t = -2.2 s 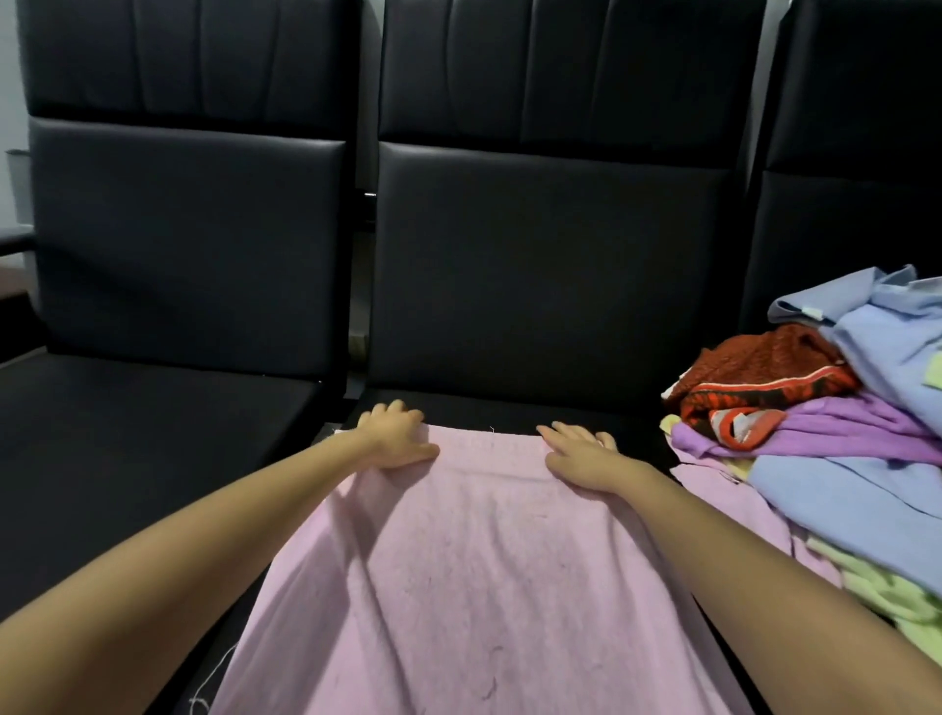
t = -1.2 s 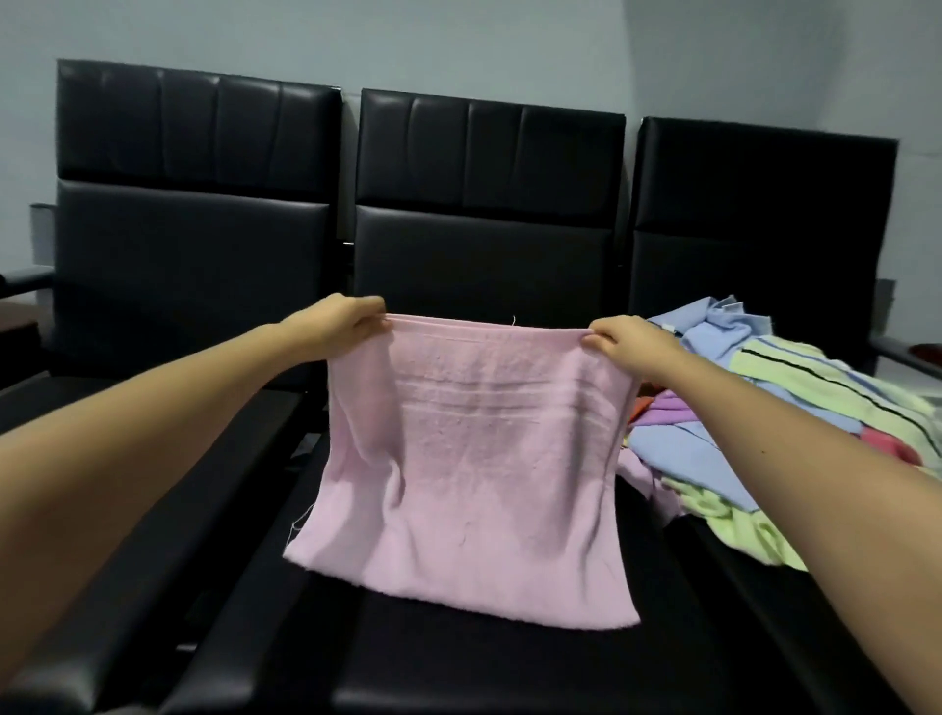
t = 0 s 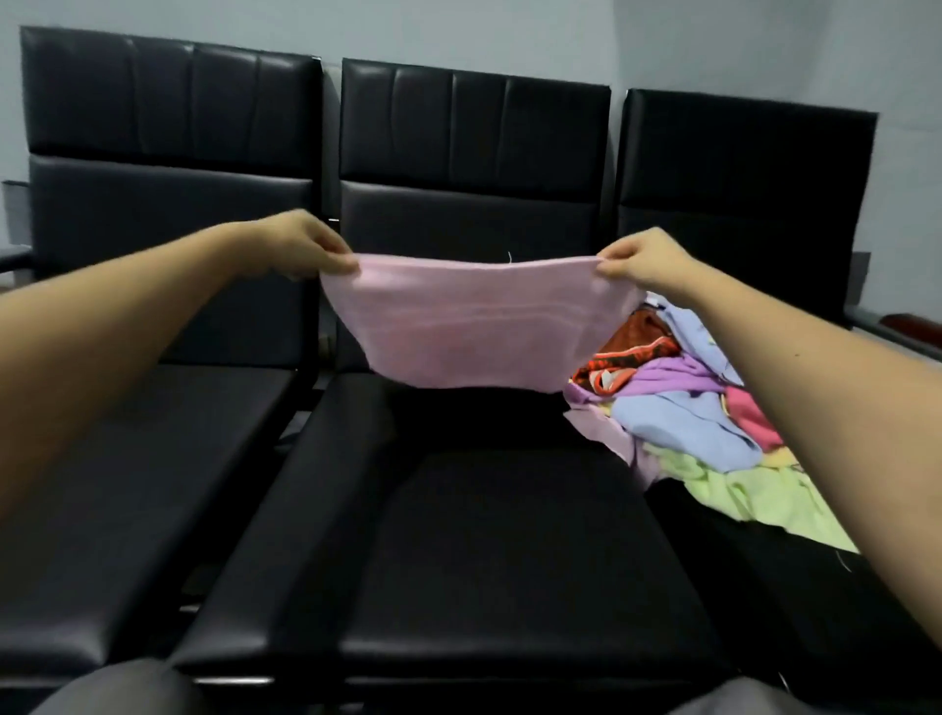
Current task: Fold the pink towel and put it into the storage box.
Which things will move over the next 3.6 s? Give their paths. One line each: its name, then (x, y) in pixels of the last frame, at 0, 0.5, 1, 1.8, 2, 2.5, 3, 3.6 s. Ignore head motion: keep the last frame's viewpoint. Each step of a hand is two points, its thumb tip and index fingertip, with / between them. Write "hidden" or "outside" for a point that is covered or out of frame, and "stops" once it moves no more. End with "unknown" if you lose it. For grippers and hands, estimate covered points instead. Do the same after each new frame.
pink towel: (478, 321) (469, 481) (481, 486) (459, 498) (464, 478) (486, 342) (474, 458) (540, 463)
left hand: (359, 265)/(356, 273) (347, 398)/(342, 404) (490, 470)/(499, 448) (429, 466)/(416, 456) (430, 429)/(419, 421) (434, 355)/(436, 342) (429, 434)/(410, 440) (508, 437)/(493, 435)
right hand: (595, 266)/(586, 262) (578, 417)/(579, 419) (555, 423)/(552, 433) (524, 478)/(533, 474) (533, 433)/(534, 433) (544, 360)/(547, 357) (526, 444)/(533, 456) (568, 444)/(574, 434)

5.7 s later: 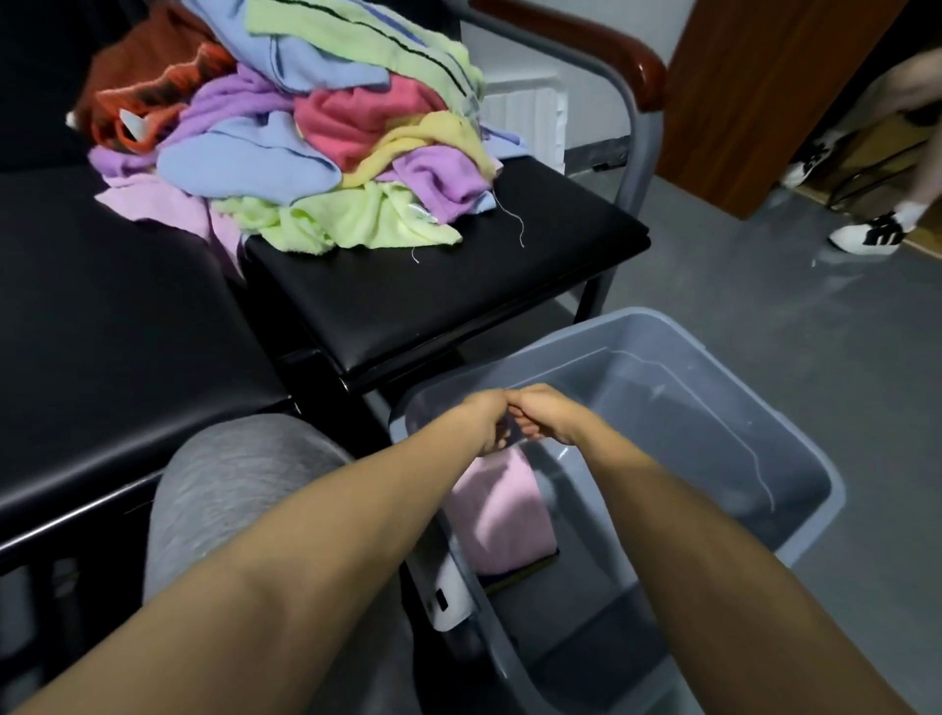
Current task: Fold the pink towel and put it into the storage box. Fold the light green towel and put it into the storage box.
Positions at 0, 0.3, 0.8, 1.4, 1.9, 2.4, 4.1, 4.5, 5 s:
light green striped towel: (368, 41) (368, 41) (368, 41) (368, 41) (371, 38) (377, 21) (299, 144) (82, 169) outside
left hand: (501, 400)/(516, 404) (471, 282)/(485, 273) (270, 133)/(291, 134) (264, 138)/(264, 143) (351, 82)/(346, 47) (317, 3)/(306, 1) (235, 33)/(220, 22) outside outside
right hand: (496, 392)/(511, 407) (464, 263)/(465, 274) (342, 158)/(337, 159) (306, 155)/(298, 136) (355, 79)/(364, 28) (377, 75)/(379, 39) outside (6, 3)/(6, 18) outside

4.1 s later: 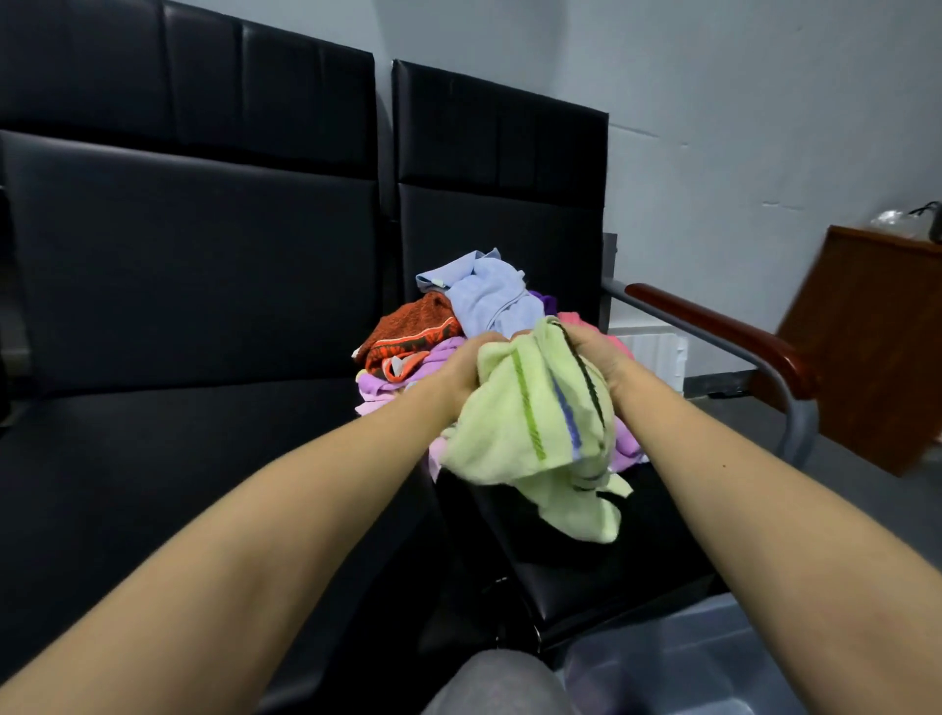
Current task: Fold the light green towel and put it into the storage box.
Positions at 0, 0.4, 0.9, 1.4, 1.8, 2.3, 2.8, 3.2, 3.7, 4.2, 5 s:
light green striped towel: (537, 420) (384, 415) (139, 432) (139, 471) (121, 476) (125, 467) (96, 473) (106, 495) (156, 485) (213, 476) (187, 407)
left hand: (514, 350)/(515, 352) (375, 351)/(382, 338) (226, 438)/(240, 408) (130, 544)/(150, 529) (86, 531)/(84, 497) (17, 517)/(17, 528) outside outside (54, 557)/(75, 530) (84, 451)/(104, 438) outside/(10, 433)
right hand: (527, 324)/(525, 346) (401, 333)/(398, 341) (228, 387)/(224, 385) (300, 486)/(277, 482) (263, 482)/(266, 425) (300, 431)/(285, 426) (245, 458)/(206, 449) (254, 470)/(251, 437) (277, 493)/(291, 492) (319, 408)/(319, 401) (344, 413)/(349, 418)

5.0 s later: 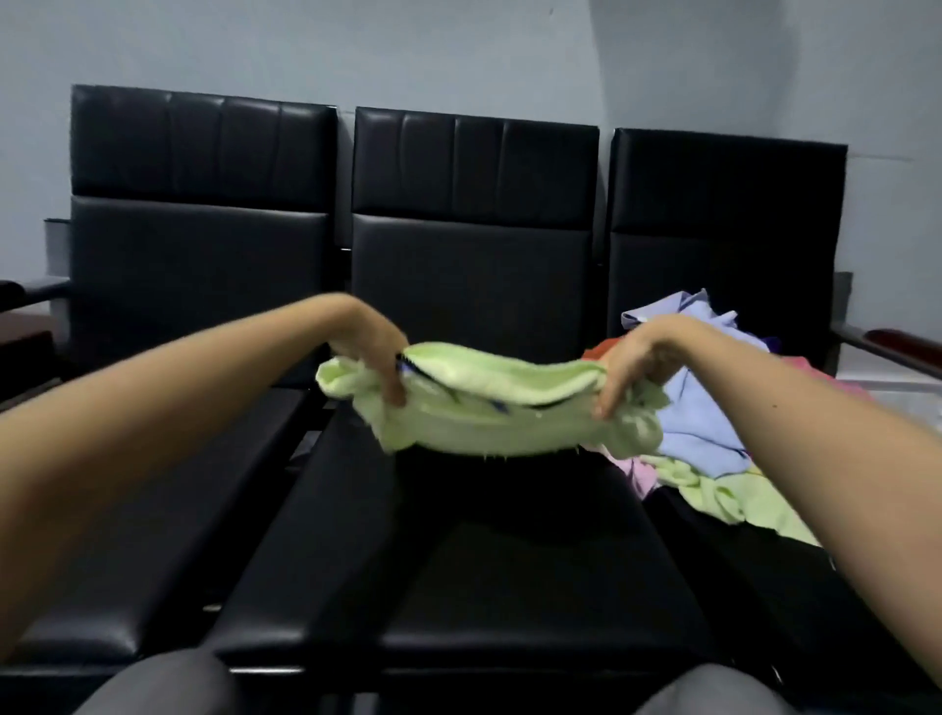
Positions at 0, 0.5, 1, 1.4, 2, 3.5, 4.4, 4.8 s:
light green striped towel: (493, 402) (490, 526) (500, 516) (497, 513) (500, 510) (477, 497) (472, 484) (470, 506)
left hand: (395, 410)/(400, 405) (415, 458)/(421, 468) (410, 413)/(413, 403) (426, 413)/(421, 409) (437, 404)/(430, 399) (356, 445)/(357, 448) (485, 480)/(490, 463) (461, 475)/(450, 475)
right hand: (601, 423)/(597, 429) (587, 464)/(582, 473) (568, 405)/(567, 404) (556, 420)/(553, 415) (572, 401)/(570, 404) (609, 454)/(614, 455) (540, 444)/(542, 420) (533, 470)/(535, 478)

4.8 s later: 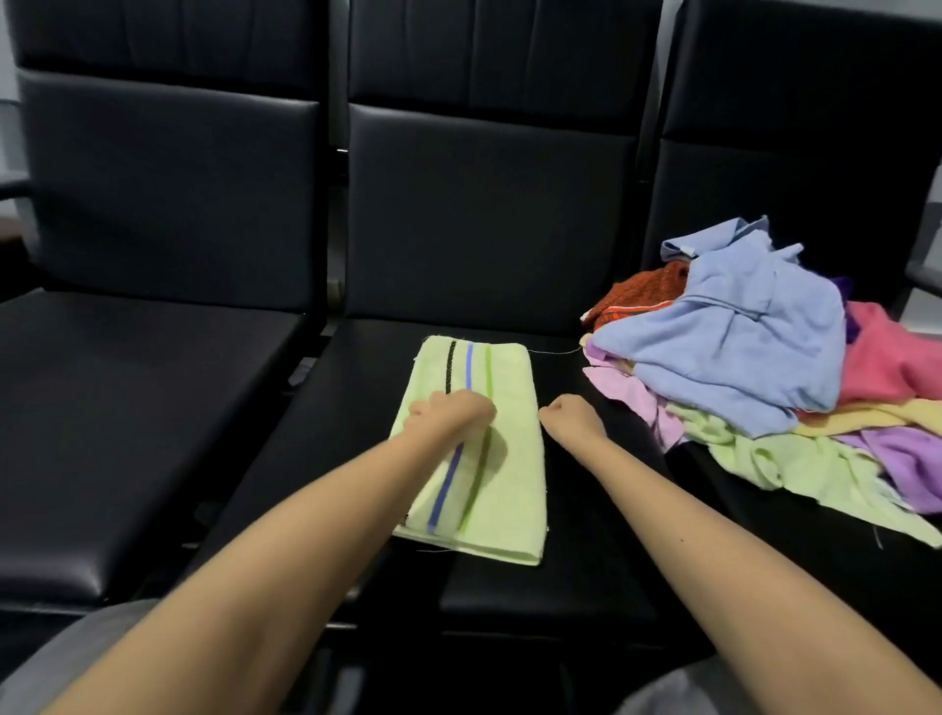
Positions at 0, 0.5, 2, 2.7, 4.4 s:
light green striped towel: (474, 450) (471, 436) (531, 407) outside outside
left hand: (465, 417)/(454, 415) (429, 370)/(420, 364) (487, 382)/(503, 372) (902, 511)/(940, 527) outside
right hand: (546, 416)/(547, 424) (541, 377)/(543, 375) (574, 401)/(561, 394) outside (898, 525)/outside

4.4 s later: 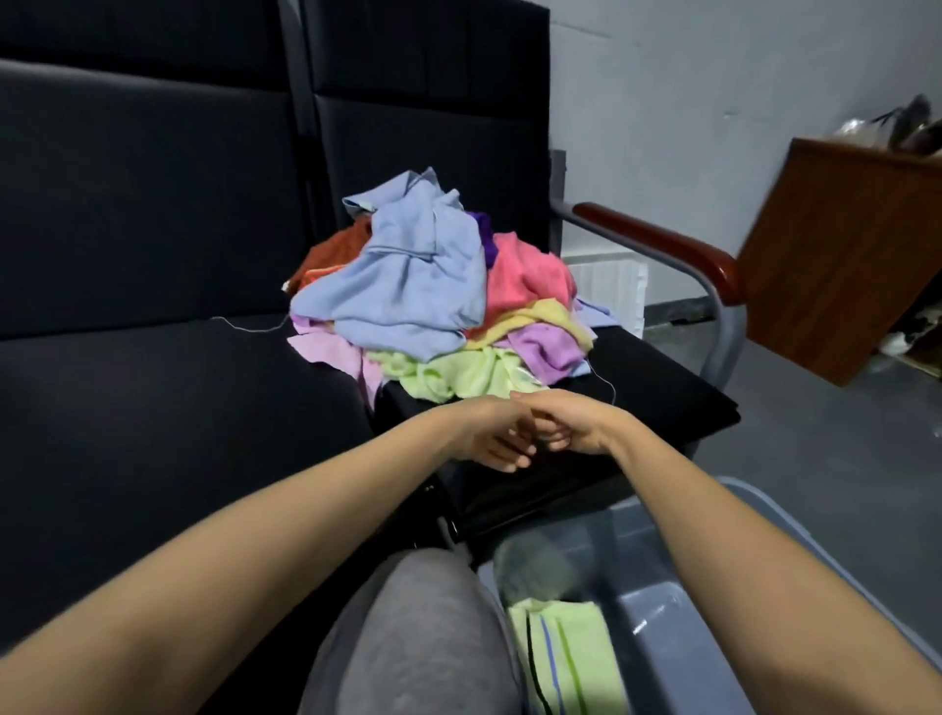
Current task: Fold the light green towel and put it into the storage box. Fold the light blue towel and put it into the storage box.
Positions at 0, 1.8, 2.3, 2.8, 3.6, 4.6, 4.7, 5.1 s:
light blue towel: (405, 276) (446, 323) (185, 302) (55, 404) (42, 385) (23, 414) (11, 415) (70, 396)
left hand: (533, 431)/(540, 443) (419, 342)/(406, 287) (137, 260)/(123, 265) (81, 407)/(66, 417) outside outside outside outside

